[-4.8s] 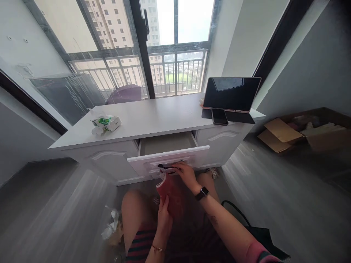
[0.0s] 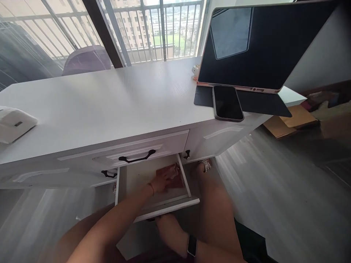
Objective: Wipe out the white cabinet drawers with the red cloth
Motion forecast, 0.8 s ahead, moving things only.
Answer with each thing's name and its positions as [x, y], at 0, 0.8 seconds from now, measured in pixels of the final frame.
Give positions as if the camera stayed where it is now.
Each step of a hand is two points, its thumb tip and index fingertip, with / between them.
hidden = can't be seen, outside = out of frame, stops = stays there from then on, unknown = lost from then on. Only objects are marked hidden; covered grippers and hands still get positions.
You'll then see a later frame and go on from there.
red cloth with white lettering: [171, 176] [166, 160]
left hand: [166, 192]/[176, 180] [161, 165]/[165, 161]

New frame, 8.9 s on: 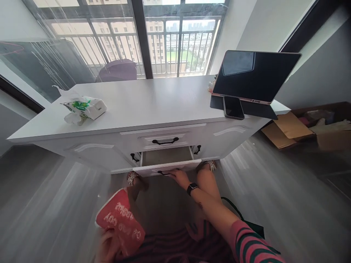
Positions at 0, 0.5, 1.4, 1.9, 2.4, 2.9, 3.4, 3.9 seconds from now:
red cloth with white lettering: [121, 221] [134, 217] [158, 210] [166, 221] [172, 228] [173, 245] [175, 252] [181, 252]
white drawer with black handle: [166, 169] [166, 164] [165, 154] stops

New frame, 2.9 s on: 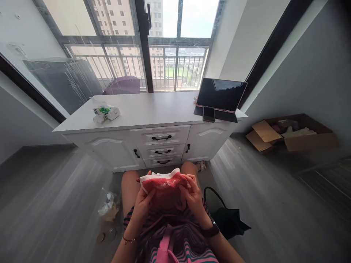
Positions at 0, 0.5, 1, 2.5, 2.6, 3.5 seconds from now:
red cloth with white lettering: [163, 187] [165, 192] [168, 191] [146, 180] [146, 180] hidden
white drawer with black handle: [161, 135] [161, 135] [161, 135] [159, 136] [159, 136] [162, 160]
right hand: [181, 185]/[180, 176] [180, 186]/[183, 171] [184, 188]/[183, 179] [164, 140]/[163, 137] [164, 140]/[162, 137] [164, 167]/[163, 164]

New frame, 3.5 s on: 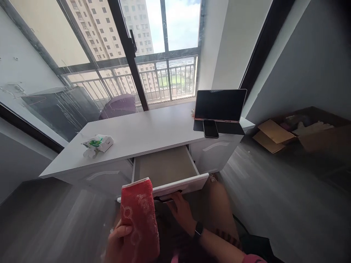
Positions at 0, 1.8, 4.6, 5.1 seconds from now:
red cloth with white lettering: hidden [180, 155] [157, 167] [158, 176]
white drawer with black handle: [166, 191] [171, 197] [167, 199] [167, 201]
right hand: [169, 202]/[167, 198] [170, 212]/[168, 207] stops

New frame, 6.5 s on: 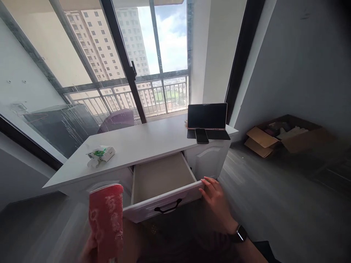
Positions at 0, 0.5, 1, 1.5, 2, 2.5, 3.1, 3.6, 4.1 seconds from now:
red cloth with white lettering: [108, 221] [117, 229] [122, 204] [157, 185] [186, 179] [173, 193] [138, 198] [160, 183] [184, 174]
white drawer with black handle: [166, 202] [166, 198] [163, 186] [165, 183] [164, 185] stops
left hand: [110, 241]/[101, 214] [106, 245]/[110, 227] [135, 204]/[115, 205] [169, 186]/[164, 183] [192, 189]/[198, 182] [177, 199]/[182, 195] [137, 213]/[147, 200] [165, 195]/[170, 178] [192, 184]/[197, 172]
right hand: [202, 189]/[201, 181] [199, 181]/[198, 177] [192, 171]/[192, 167] [195, 168]/[192, 166] stops

